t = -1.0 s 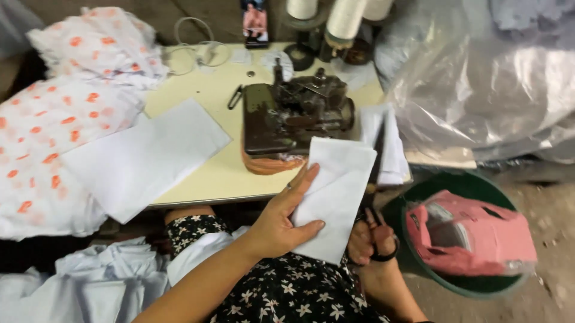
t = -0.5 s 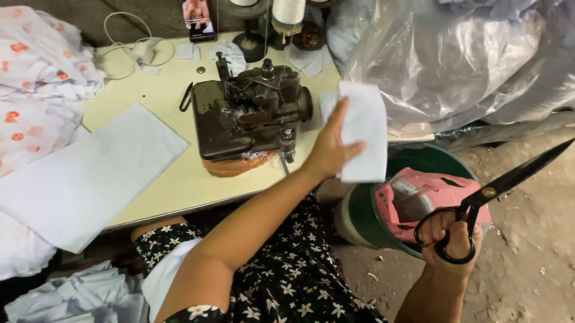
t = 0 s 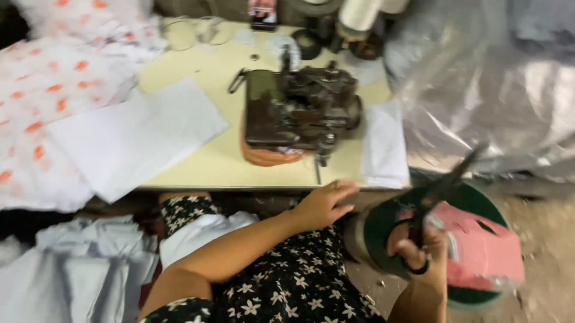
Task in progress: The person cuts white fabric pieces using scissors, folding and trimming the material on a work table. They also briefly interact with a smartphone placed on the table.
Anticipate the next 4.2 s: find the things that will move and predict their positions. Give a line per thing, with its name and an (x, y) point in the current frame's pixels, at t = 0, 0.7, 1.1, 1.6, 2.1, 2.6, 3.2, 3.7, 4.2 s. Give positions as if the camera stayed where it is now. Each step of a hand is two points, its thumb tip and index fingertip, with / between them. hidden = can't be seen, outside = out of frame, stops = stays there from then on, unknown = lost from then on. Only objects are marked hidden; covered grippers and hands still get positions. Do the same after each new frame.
large black scissors: (429, 203) (177, 102) (192, 81) (142, 90) stops
large rectangular white fabric piece: (137, 136) (137, 136) (146, 164) (144, 182) (146, 188) (137, 157) (173, 154) (172, 155) (162, 156)
crumpled white fabric piece: (202, 234) (202, 234) (202, 234) (202, 234) (202, 234) (202, 234) (202, 234) (202, 234) (182, 252)
left hand: (348, 203)/(353, 181) (209, 146)/(208, 135) (185, 191)/(189, 180) (112, 181)/(117, 176) (62, 153)/(64, 134) (119, 207)/(100, 206) (132, 152)/(128, 154) (129, 152)/(122, 156) (204, 257)/(196, 226)
right hand: (397, 235)/(400, 250) (185, 128)/(192, 124) (197, 102)/(206, 95) (166, 198)/(159, 160) (178, 109)/(171, 111) (221, 167)/(197, 161) (190, 124)/(200, 113) (194, 125)/(202, 113) (144, 176)/(149, 144)

